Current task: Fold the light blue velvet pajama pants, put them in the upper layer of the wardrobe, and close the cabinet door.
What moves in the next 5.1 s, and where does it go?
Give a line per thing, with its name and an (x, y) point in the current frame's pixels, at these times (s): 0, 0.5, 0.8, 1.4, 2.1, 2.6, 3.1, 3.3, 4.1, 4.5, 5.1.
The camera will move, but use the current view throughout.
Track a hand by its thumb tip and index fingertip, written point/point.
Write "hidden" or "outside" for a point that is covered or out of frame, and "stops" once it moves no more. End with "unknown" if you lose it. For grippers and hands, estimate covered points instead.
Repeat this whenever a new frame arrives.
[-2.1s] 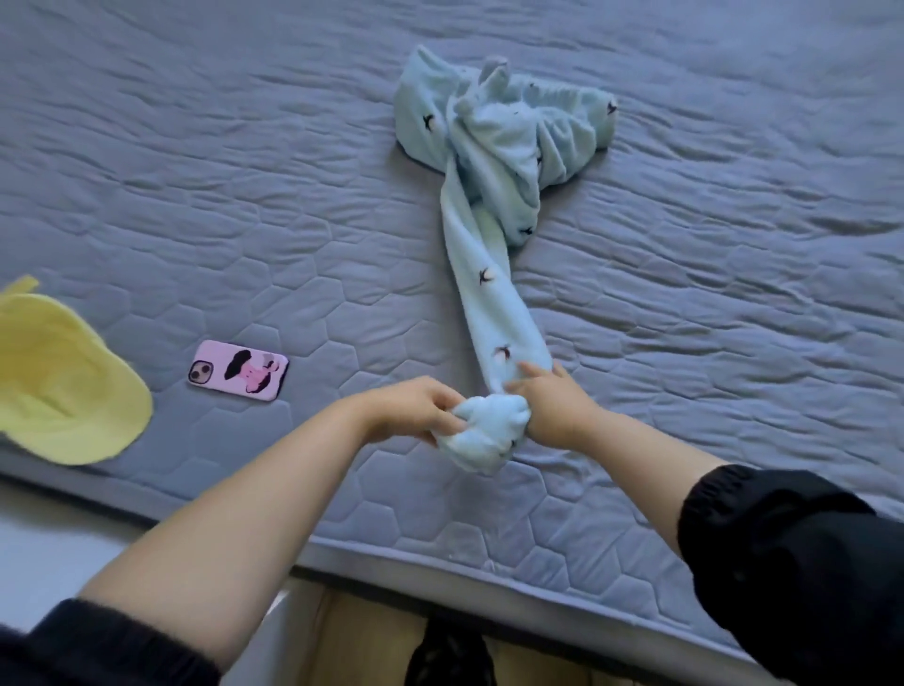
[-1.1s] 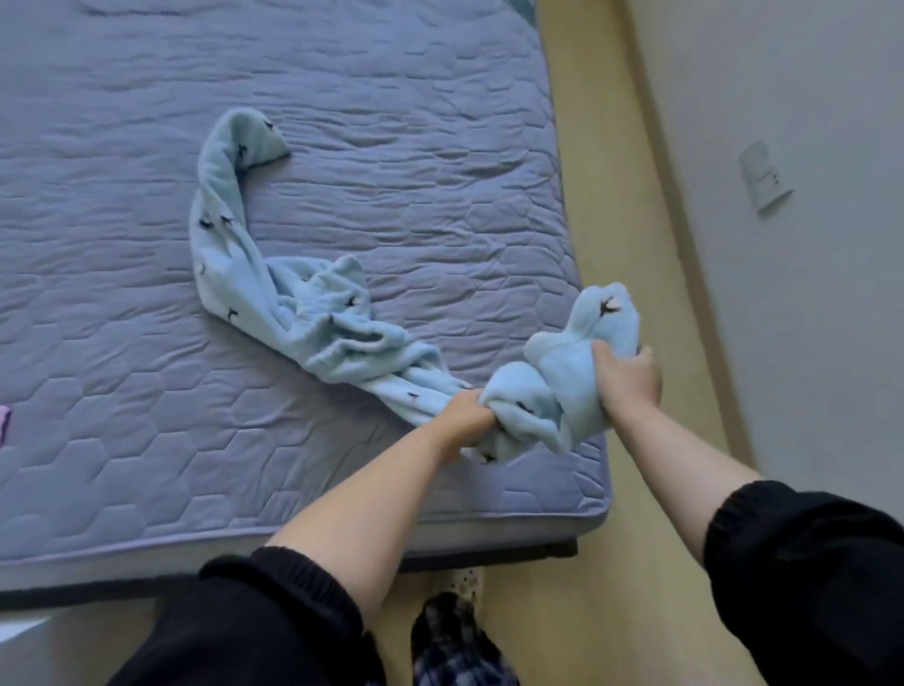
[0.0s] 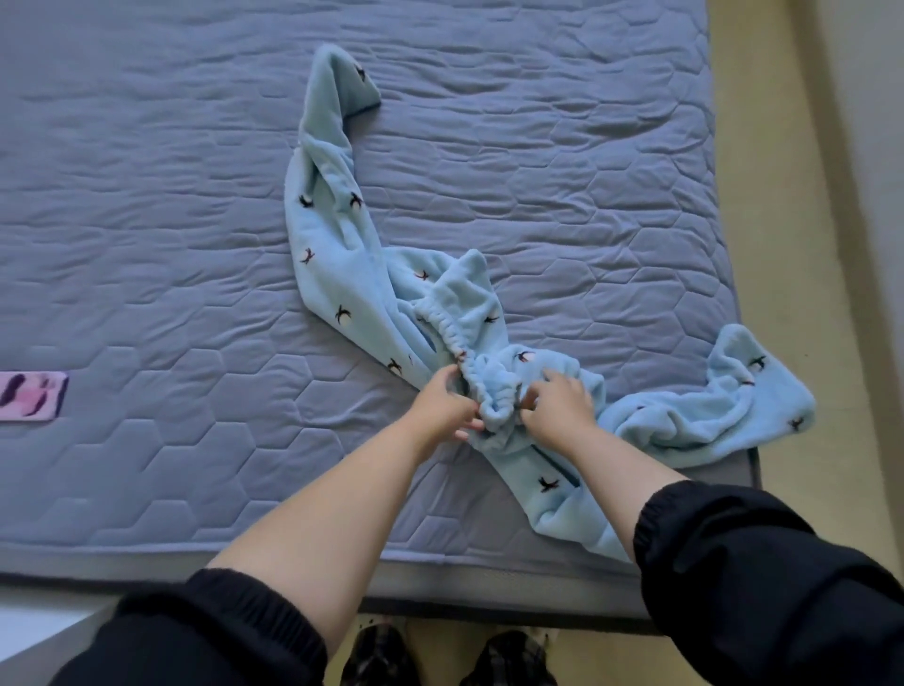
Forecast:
light blue velvet pajama pants: (480, 361) (476, 362) (484, 370) (603, 537) hidden hidden hidden hidden hidden hidden hidden
left hand: (470, 414)/(469, 367) (472, 430)/(474, 378) (482, 433)/(484, 376) (618, 218)/(611, 223) unknown
right hand: (524, 407)/(524, 392) (542, 407)/(530, 397) (593, 406)/(570, 397) unknown

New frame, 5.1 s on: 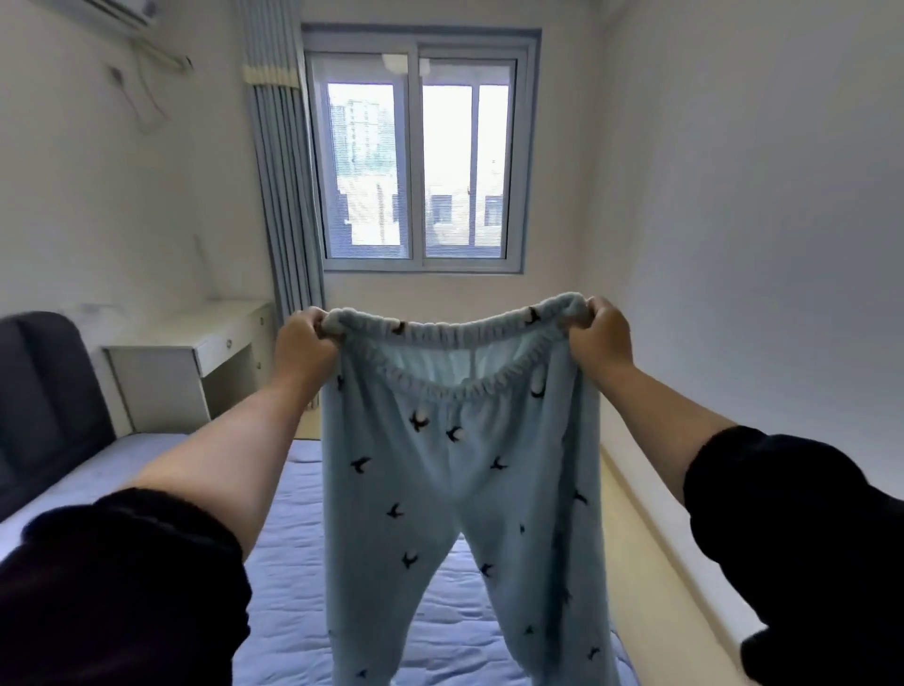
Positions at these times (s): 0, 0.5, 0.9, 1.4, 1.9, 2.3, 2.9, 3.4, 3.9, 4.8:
light blue velvet pajama pants: (459, 488) (441, 387) (434, 439) (442, 469) (448, 482) (455, 470) (448, 482) (472, 475) (481, 487) (443, 485)
left hand: (328, 333)/(336, 332) (234, 187)/(251, 182) (298, 274)/(325, 263) (418, 264)/(435, 250) (439, 294)/(451, 287) (440, 351)/(447, 358) (448, 328)/(456, 330) (441, 414)/(451, 339) (423, 437)/(437, 388) (411, 309)/(411, 307)
right hand: (570, 314)/(576, 324) (631, 169)/(627, 180) (574, 238)/(558, 241) (465, 298)/(451, 298) (467, 332)/(450, 330) (476, 311)/(466, 307) (491, 325)/(481, 317) (501, 314)/(499, 307) (506, 317)/(501, 314) (519, 324)/(516, 314)

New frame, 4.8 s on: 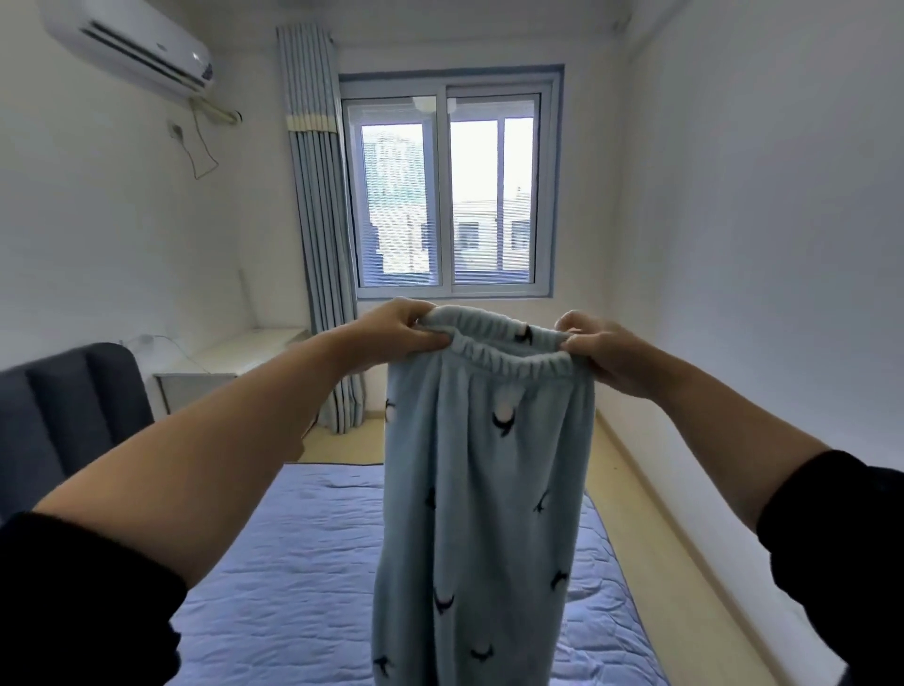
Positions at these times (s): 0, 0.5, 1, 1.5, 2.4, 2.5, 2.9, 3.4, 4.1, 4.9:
light blue velvet pajama pants: (483, 516) (458, 520) (474, 559) (493, 573) (481, 540) (476, 529) (404, 419) (344, 336) outside outside
left hand: (450, 342)/(450, 340) (455, 352)/(456, 351) (439, 414)/(449, 410) (454, 399)/(484, 411) (414, 396)/(420, 391) (410, 388)/(415, 382) (332, 281)/(354, 263) (265, 238)/(284, 220) outside outside
right hand: (555, 354)/(552, 345) (508, 423)/(515, 383) (530, 427)/(518, 421) (528, 465)/(510, 459) (524, 426)/(532, 424) (516, 412)/(523, 408) (441, 291)/(433, 286) (409, 252)/(397, 243) outside outside

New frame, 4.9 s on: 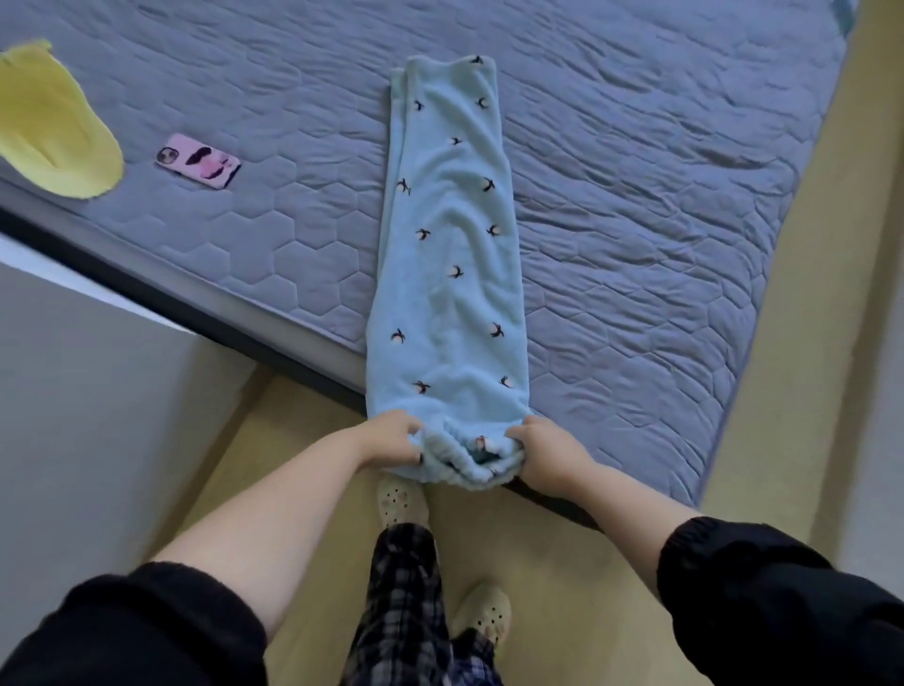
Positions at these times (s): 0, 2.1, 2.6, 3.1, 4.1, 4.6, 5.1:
light blue velvet pajama pants: (449, 283) hidden outside outside (320, 239) (347, 236) (422, 274)

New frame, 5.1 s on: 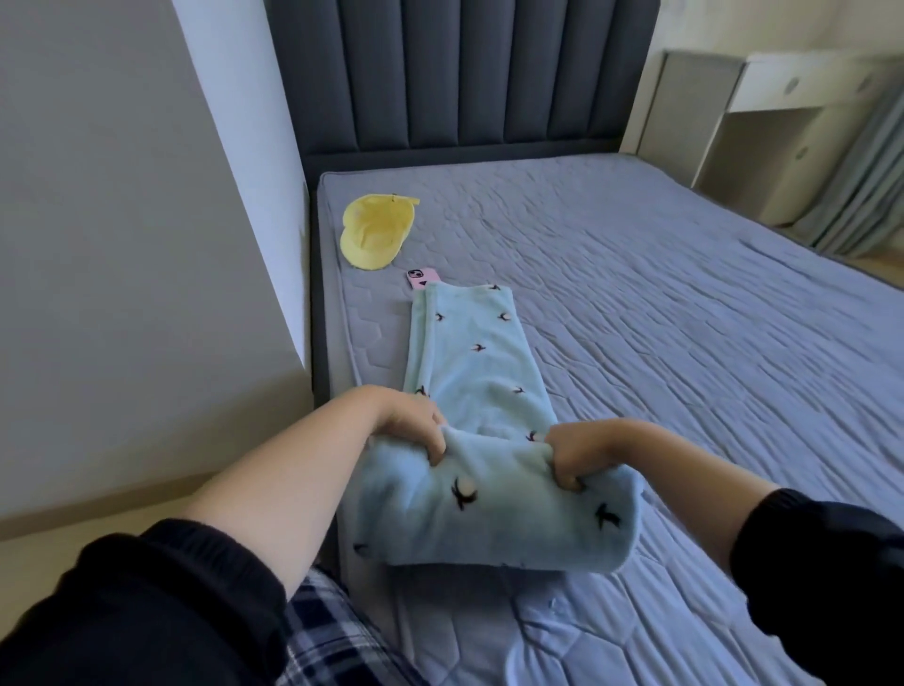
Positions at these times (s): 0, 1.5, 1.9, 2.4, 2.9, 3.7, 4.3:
light blue velvet pajama pants: (483, 446) (478, 412) (473, 408) (479, 408) (476, 402) (511, 473) (497, 458)
left hand: (437, 463)/(443, 461) (458, 422)/(457, 397) (455, 423)/(454, 396) (481, 487)/(468, 422) (424, 470)/(460, 425) (439, 402)/(447, 392) (479, 424)/(475, 390)
right hand: (576, 484)/(564, 478) (514, 414)/(516, 391) (508, 427)/(510, 394) (534, 540)/(527, 467) (529, 479)/(511, 439) (575, 427)/(565, 415) (504, 417)/(506, 388)

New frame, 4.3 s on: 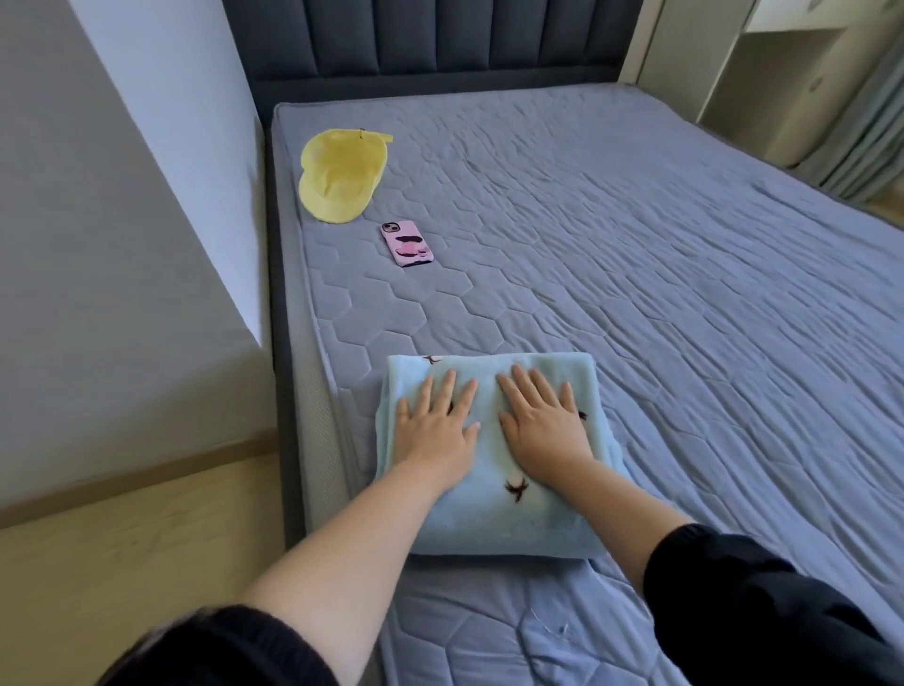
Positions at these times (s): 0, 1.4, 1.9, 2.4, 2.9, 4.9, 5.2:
light blue velvet pajama pants: (494, 455) (481, 429) (165, 392) outside hidden hidden hidden
left hand: (472, 416)/(467, 374) (423, 393)/(418, 354) (83, 370)/(73, 336) outside unknown
right hand: (502, 407)/(504, 370) (528, 387)/(522, 393) (163, 335)/(193, 351) outside unknown

